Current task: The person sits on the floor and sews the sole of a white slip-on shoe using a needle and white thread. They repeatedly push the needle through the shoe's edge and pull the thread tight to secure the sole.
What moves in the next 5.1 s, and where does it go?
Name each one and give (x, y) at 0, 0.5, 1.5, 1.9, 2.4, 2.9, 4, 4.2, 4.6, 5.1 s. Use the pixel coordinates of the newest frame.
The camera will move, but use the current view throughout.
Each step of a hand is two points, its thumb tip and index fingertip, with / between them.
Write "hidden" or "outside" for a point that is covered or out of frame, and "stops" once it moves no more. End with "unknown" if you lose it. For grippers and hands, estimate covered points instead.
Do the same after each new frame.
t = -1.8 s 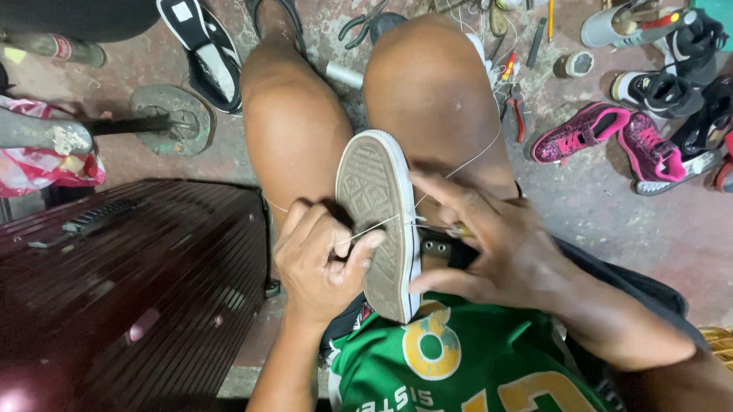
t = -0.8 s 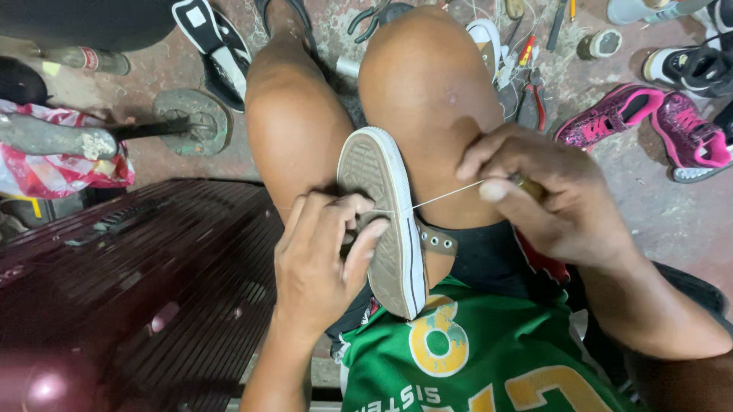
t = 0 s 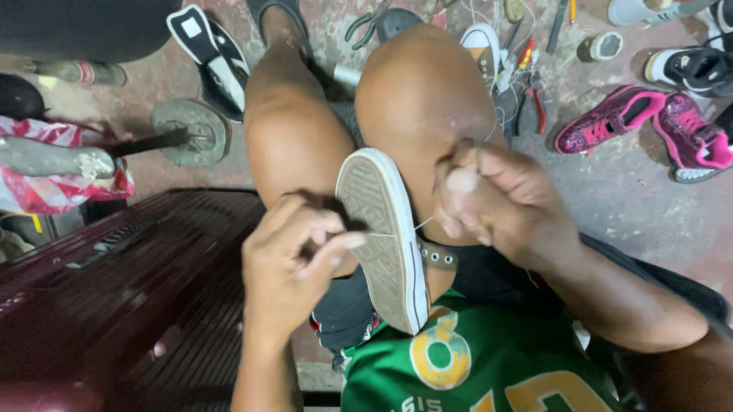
stitching awl with brass-colored handle: (487, 212) (506, 240) (452, 227) (445, 217) (454, 213) (461, 215) (432, 212) (424, 212) (416, 215) (409, 219)
white sewing thread: (412, 229) (419, 211) (419, 211) (419, 211) (419, 211) (419, 211) (369, 241) (384, 233) (394, 226) (395, 232)
left hand: (356, 235)/(324, 232) (412, 251)/(348, 158) (405, 251)/(367, 159) (407, 245)/(363, 160) (411, 247)/(364, 162) (407, 249)/(364, 166) (302, 240)/(316, 249) (352, 233)/(365, 219) (378, 236)/(372, 221) (372, 236)/(368, 224)
right hand: (467, 175)/(482, 211) (473, 229)/(452, 211) (461, 250)/(427, 219) (449, 223)/(422, 210) (439, 213)/(421, 205) (435, 216)/(427, 211) (452, 215)/(428, 205) (454, 216)/(427, 206) (448, 226)/(431, 213) (429, 230)/(453, 216)

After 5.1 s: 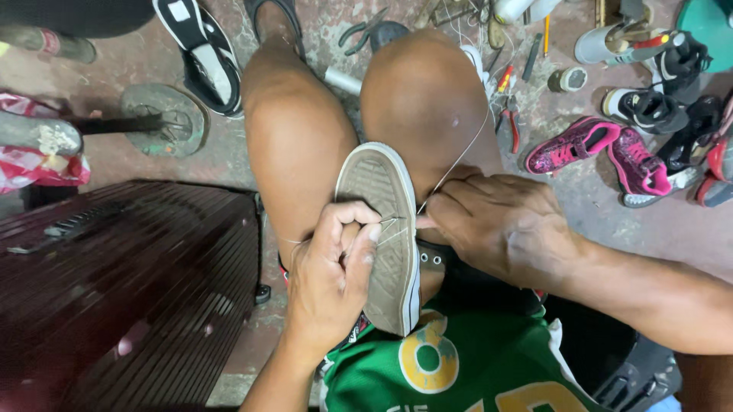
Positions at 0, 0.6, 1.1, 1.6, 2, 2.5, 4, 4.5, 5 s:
brown canvas sneaker with white-edged sole: (383, 235) (386, 237) (391, 231) (397, 242) (394, 243) (393, 241) stops
stitching awl with brass-colored handle: (407, 217) hidden hidden (501, 225) hidden hidden (444, 222) (450, 225) (438, 226)
white sewing thread: (392, 230) (424, 204) (435, 214) (431, 232) (425, 222) (447, 179) (365, 225) (364, 214) (386, 219)
left hand: (369, 233)/(365, 220) (415, 241)/(357, 194) (433, 241)/(431, 220) (401, 246)/(408, 187) (445, 263)/(413, 168) (448, 262)/(397, 161) (304, 252)/(264, 289) (270, 229)/(229, 216) (372, 224)/(329, 262)
right hand: (426, 229)/(450, 216) (480, 185)/(524, 183) (453, 229)/(509, 221) (456, 239)/(458, 224) (461, 196)/(462, 188) unknown

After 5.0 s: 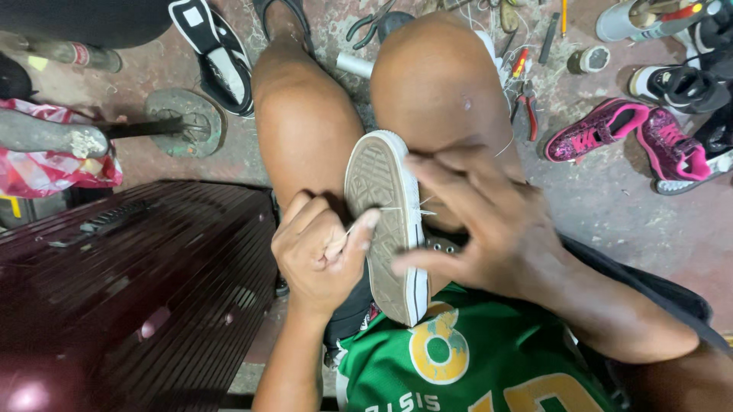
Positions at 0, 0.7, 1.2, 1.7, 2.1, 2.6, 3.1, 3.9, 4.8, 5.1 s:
stitching awl with brass-colored handle: (435, 214) (466, 205) (510, 188) (497, 188) (523, 195) (475, 223) (455, 218) (474, 186) (460, 189) (478, 181)
white sewing thread: (388, 209) (387, 208) (404, 211) (400, 215) (400, 198) stops
left hand: (373, 214)/(331, 251) (286, 218)/(307, 226) (384, 217)/(331, 228) (331, 207)/(306, 210) (388, 227)/(320, 139) (403, 232)/(366, 137) (399, 237)/(366, 140) (408, 232)/(366, 146) (406, 231)/(366, 147) (412, 228)/(362, 148)
right hand: (405, 270)/(423, 151) (436, 228)/(441, 187) (504, 175)/(496, 196) (495, 150)/(478, 172) (501, 181)/(486, 168) (442, 220)/(414, 194) (450, 226)/(413, 196) (440, 195)/(428, 188) (430, 198)/(424, 191) (448, 192)/(439, 181)

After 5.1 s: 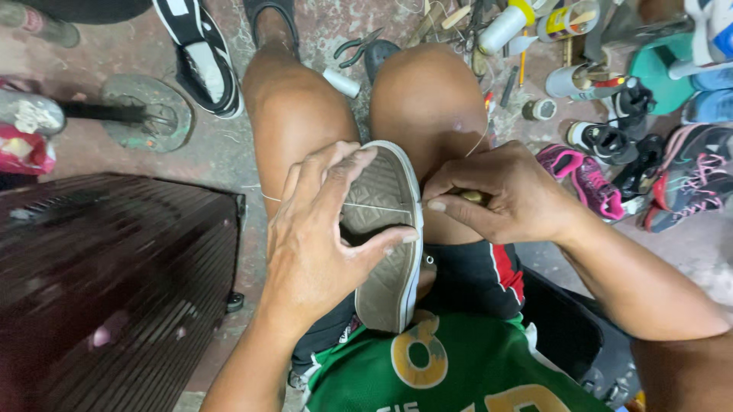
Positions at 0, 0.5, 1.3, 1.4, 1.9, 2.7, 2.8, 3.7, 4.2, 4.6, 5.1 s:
brown canvas sneaker with white-edged sole: (384, 235) (377, 236) (382, 239) (380, 240) (382, 239) (379, 234) (382, 237) (392, 238) stops
stitching awl with brass-colored handle: (467, 197) (449, 198) (404, 207) (402, 207) (402, 209) hidden hidden (464, 244) (451, 239) (441, 234) (427, 228)
white sewing thread: (384, 208) (348, 226) (379, 214) (378, 215) (377, 217) (415, 203) (414, 209) (404, 237) (401, 235) (435, 183) (403, 212)
left hand: (409, 236)/(369, 153) (274, 255)/(280, 260) (378, 216)/(378, 200) (380, 220)/(377, 204) (373, 224)/(367, 202) (401, 228)/(359, 181) (406, 230)/(366, 179) (365, 227)/(382, 181) (434, 252)/(415, 151) (432, 255)/(396, 149) (433, 247)/(395, 140)
right hand: (438, 205)/(431, 194) (440, 204)/(425, 190) (435, 210)/(414, 196) (429, 212)/(413, 199) (422, 225)/(428, 213) (465, 189)/(494, 187) (468, 200)/(497, 195) (434, 254)/(431, 238) (422, 210)/(429, 199) unknown

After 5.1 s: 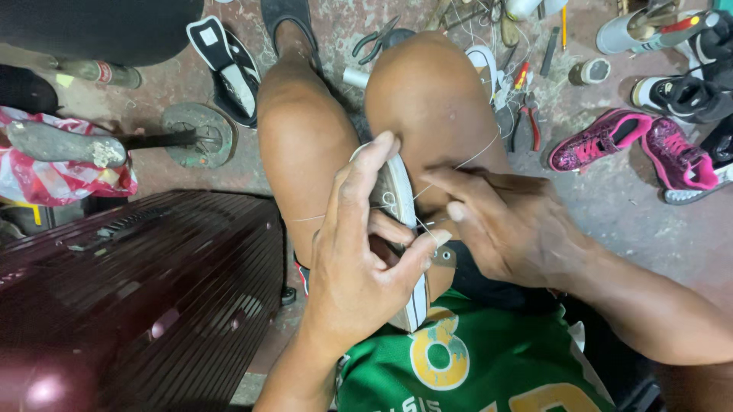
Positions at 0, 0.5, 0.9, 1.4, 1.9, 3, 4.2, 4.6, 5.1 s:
stitching awl with brass-colored handle: (438, 222) (449, 211) (446, 206) (448, 209) (471, 220) (513, 188) (486, 204) (526, 209) (555, 230)
white sewing thread: (417, 206) (376, 220) (382, 205) (343, 220) (385, 203) (414, 204) (388, 208) (432, 200) (435, 220)
left hand: (436, 242)/(382, 141) (317, 248)/(322, 252) (374, 225)/(351, 218) (233, 237)/(216, 278) (347, 216)/(310, 177) (354, 225)/(343, 218) (363, 228)/(293, 166) (413, 241)/(362, 154) (413, 266)/(362, 178)
right hand: (462, 209)/(443, 176) (412, 255)/(414, 185) (399, 234)/(398, 178) (400, 233)/(405, 189) (437, 278)/(444, 154) (469, 199)/(477, 195) (473, 166)/(465, 188) (534, 162)/(514, 176) (518, 218)/(498, 206)

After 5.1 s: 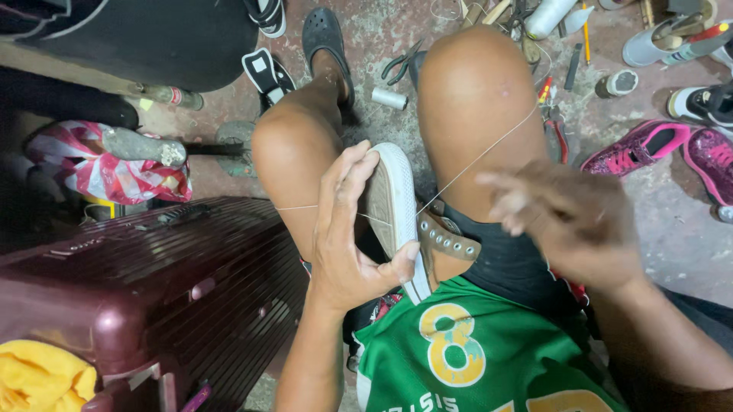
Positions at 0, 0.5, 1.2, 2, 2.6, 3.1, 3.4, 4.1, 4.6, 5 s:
stitching awl with brass-colored handle: (550, 211) (453, 244) (449, 224) (469, 193) (464, 188) (476, 180) (474, 181) (465, 180) (486, 179) (493, 183)
white sewing thread: (433, 199) (404, 201) (404, 201) (404, 201) (404, 201) (404, 201) (404, 201) (404, 201) (382, 195) (391, 210)
left hand: (415, 245)/(367, 158) (420, 252)/(365, 171) (422, 249)/(366, 165) (417, 225)/(373, 151) (424, 221)/(376, 148) (426, 225)/(378, 149) (423, 226)/(374, 150) (419, 222)/(367, 149) (307, 209)/(291, 199) (337, 231)/(333, 231)
right hand: (513, 199)/(495, 189) (447, 243)/(424, 222) (458, 235)/(429, 210) (450, 196)/(430, 185) (450, 187)/(437, 185) (452, 192)/(441, 188) (451, 193)/(439, 189) (439, 195)/(440, 188) (478, 188)/(456, 177) (470, 188)/(464, 184)

